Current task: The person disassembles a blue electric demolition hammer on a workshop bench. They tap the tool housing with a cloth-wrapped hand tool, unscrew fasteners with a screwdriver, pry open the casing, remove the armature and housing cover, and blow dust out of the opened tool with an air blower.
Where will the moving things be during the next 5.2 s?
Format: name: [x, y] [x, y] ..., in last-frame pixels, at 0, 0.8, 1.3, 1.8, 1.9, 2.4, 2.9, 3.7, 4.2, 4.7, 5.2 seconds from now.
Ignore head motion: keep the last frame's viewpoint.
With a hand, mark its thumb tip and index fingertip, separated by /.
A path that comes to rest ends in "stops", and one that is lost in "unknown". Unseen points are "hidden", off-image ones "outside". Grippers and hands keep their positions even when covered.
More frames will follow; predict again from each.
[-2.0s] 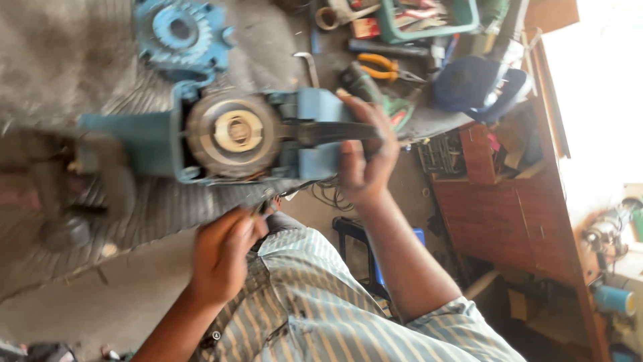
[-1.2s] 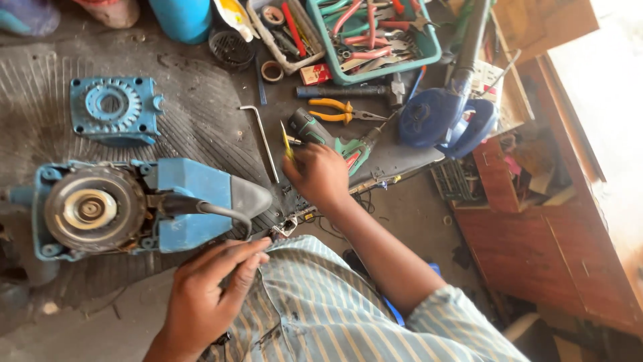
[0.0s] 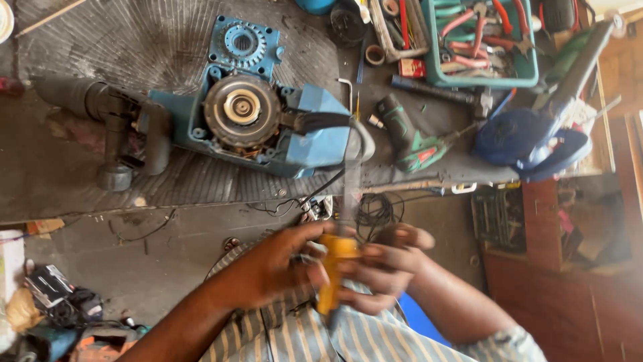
blue demolition hammer: [211, 123] [216, 128] [213, 127] [206, 129] [207, 126] [207, 128] [204, 127] [205, 129] [220, 125] [238, 165] [230, 149]
yellow-handled long-nose pliers: [342, 246] [267, 216] [268, 203] [261, 201] [260, 199] [256, 200] [247, 205] [212, 235] [205, 217] [138, 123] outside
motor armature with fan: [241, 109] [250, 105] [248, 95] [246, 96] [246, 97] [248, 96] [247, 97] [254, 108] [267, 126] [224, 230] [207, 213]
left hand: [314, 278]/[337, 235] [275, 255]/[276, 220] [287, 242]/[281, 207] [284, 242]/[277, 206] [283, 240]/[276, 207] [276, 229]/[270, 216] [272, 236]/[267, 224] [242, 225]/[225, 214] [215, 224]/[215, 194] [112, 165]/[127, 104] [160, 83]/outside
right hand: [337, 285]/[347, 295] [287, 179]/[294, 135] [278, 169]/[275, 121] [270, 175]/[269, 127] [268, 176]/[269, 128] [263, 176]/[278, 131] [244, 179]/[282, 133] [388, 126]/[401, 96] [412, 145]/[373, 123] [344, 347]/[340, 253] [347, 224]/[324, 205]

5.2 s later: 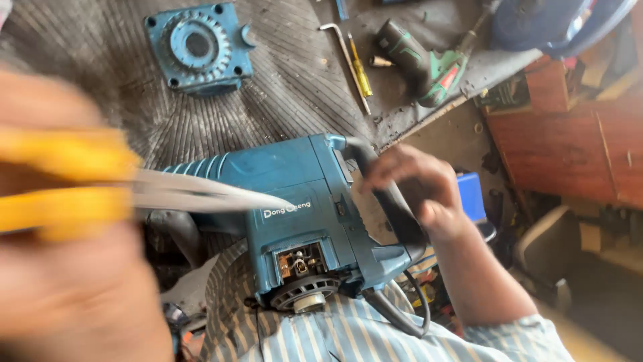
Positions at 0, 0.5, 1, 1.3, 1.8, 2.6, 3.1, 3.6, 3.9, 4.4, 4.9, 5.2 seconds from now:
blue demolition hammer: [281, 209] [296, 188] [295, 186] [292, 183] [296, 181] [243, 197] stops
yellow-handled long-nose pliers: [111, 183] [218, 180] [224, 190] [214, 199] [218, 187] [10, 210] outside outside outside stops
motor armature with fan: [304, 294] [306, 292] [306, 290] [305, 284] [306, 285] [284, 178] stops
left hand: [186, 205]/[69, 113] [241, 178]/[141, 75] [248, 173]/[171, 94] [215, 150]/[180, 123] [200, 138]/[155, 120] [51, 178]/[11, 166] [102, 138]/[76, 119] [532, 246]/[549, 236] [560, 236]/[569, 209] [542, 247]/[587, 222] [555, 213]/[573, 192] [442, 183]/[422, 175]
right hand: [422, 216]/[375, 192] [273, 233]/[252, 251] [270, 241]/[260, 263] [263, 240]/[261, 268] [281, 234]/[276, 251] [310, 123]/[321, 118] [278, 9]/[303, 3] outside outside outside outside outside

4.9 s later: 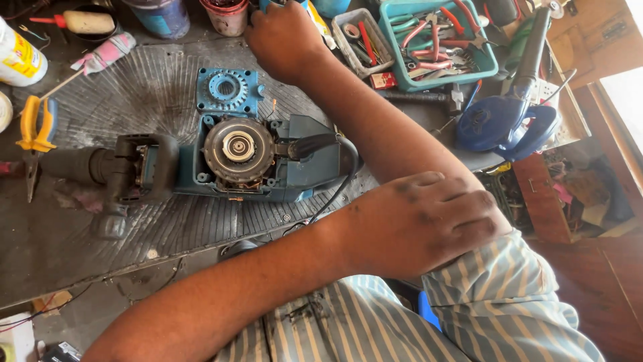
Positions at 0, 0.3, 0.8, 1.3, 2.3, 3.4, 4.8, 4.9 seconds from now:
blue demolition hammer: [206, 166] [206, 166] [255, 171] [276, 180] [276, 189] [273, 194] [222, 173] [216, 175]
motor armature with fan: [238, 149] [238, 149] [248, 170] [250, 178] [255, 193] hidden [243, 158] [243, 158]
left hand: [469, 245]/[484, 228] [382, 215]/[366, 206] [237, 219]/[256, 126] [236, 227]/[265, 153] [232, 232]/[256, 146] [221, 208]/[239, 165] [206, 198]/[206, 89] [213, 218]/[202, 98]
right hand: [257, 43]/[254, 34] [258, 65]/[267, 51] [322, 176]/[328, 167] [344, 184]/[343, 179] [335, 184]/[334, 181] [312, 194]/[328, 165] [311, 194]/[322, 139] [295, 210]/[290, 123]

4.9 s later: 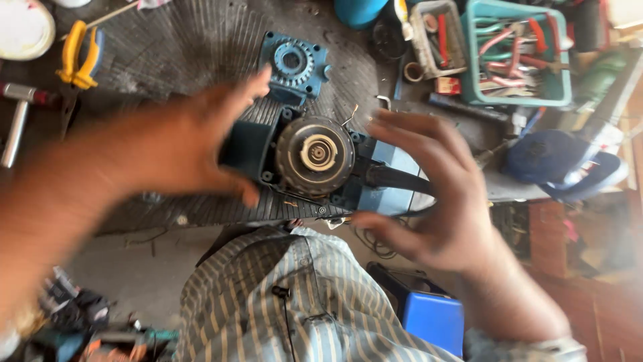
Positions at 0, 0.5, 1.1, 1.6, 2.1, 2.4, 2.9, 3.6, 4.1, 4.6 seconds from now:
blue demolition hammer: [266, 156] [236, 154] [278, 167] [294, 163] [274, 157] [272, 154] [266, 160] [291, 170] [297, 176] [284, 176]
motor armature with fan: [315, 155] [328, 177] [372, 181] [494, 225] [421, 307] [477, 344] [474, 251] [466, 140] [474, 124] [474, 124]
left hand: [255, 200]/[268, 68] [308, 206]/[315, 119] [313, 211]/[320, 121] [301, 203]/[306, 119] [255, 192]/[261, 142] [302, 136]/[317, 113] [274, 139]/[288, 117] [293, 155]/[305, 134] [292, 167]/[300, 158] [290, 165]/[299, 144]
right hand: [358, 222]/[378, 131] [346, 225]/[323, 141] [384, 271]/[357, 159] [514, 324]/[557, 178] [456, 349]/[422, 287] [453, 352]/[427, 295] [476, 292]/[446, 246] [468, 171]/[499, 159] [449, 200]/[460, 178] [429, 159]/[419, 142]

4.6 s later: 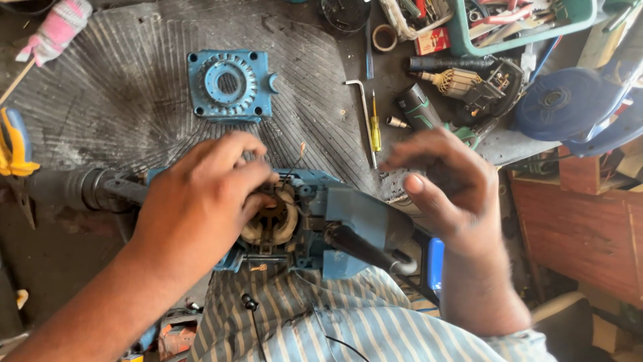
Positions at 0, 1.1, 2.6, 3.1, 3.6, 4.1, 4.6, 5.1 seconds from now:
blue demolition hammer: [256, 216] [260, 211] [271, 215] [277, 217] [238, 205] [243, 211] [251, 217] [251, 213]
left hand: [260, 201]/[263, 178] [275, 191]/[283, 161] [306, 185]/[288, 159] [303, 188]/[288, 153] [250, 281]/[241, 263] [269, 275]/[257, 278] [252, 271]/[227, 256] [266, 296]/[222, 218]
right hand: [404, 185]/[395, 153] [316, 182]/[314, 159] [329, 182]/[341, 129] [321, 195]/[308, 138] outside [294, 283]/[291, 267] [282, 272]/[273, 279] [272, 301]/[276, 304]

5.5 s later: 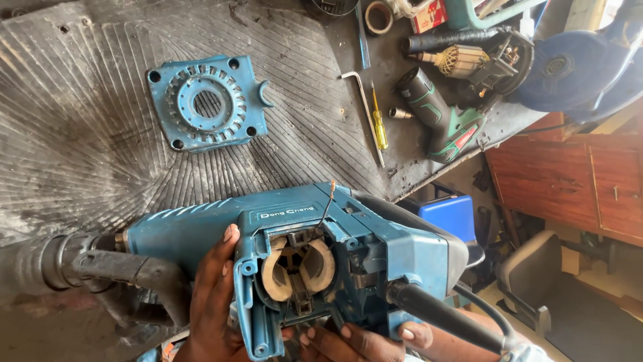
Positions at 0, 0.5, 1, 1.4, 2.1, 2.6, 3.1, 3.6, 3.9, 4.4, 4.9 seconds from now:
blue demolition hammer: [266, 251] [263, 248] [263, 243] [263, 239] [238, 209] [207, 202] [194, 190] [225, 190] [240, 181] [240, 181] [228, 185]
dark blue air blower: [575, 70] [575, 70] [575, 70] [575, 70] [575, 70] [575, 70] [574, 52] [622, 121] [617, 221] outside outside
left hand: [284, 325]/[226, 257] [282, 312]/[229, 251] [291, 302]/[235, 243] [287, 290]/[234, 231] [263, 266]/[210, 193] [220, 224]/[194, 201] [208, 222]/[181, 209] [251, 228]/[207, 190] [254, 317]/[208, 208] [334, 331]/[374, 171] [361, 319]/[373, 189]
right hand: [309, 337]/[307, 336] [307, 329]/[303, 327] [310, 318]/[306, 317] [303, 312]/[307, 311] [410, 257]/[428, 265] [605, 74]/outside [595, 25]/[609, 20] outside outside outside outside

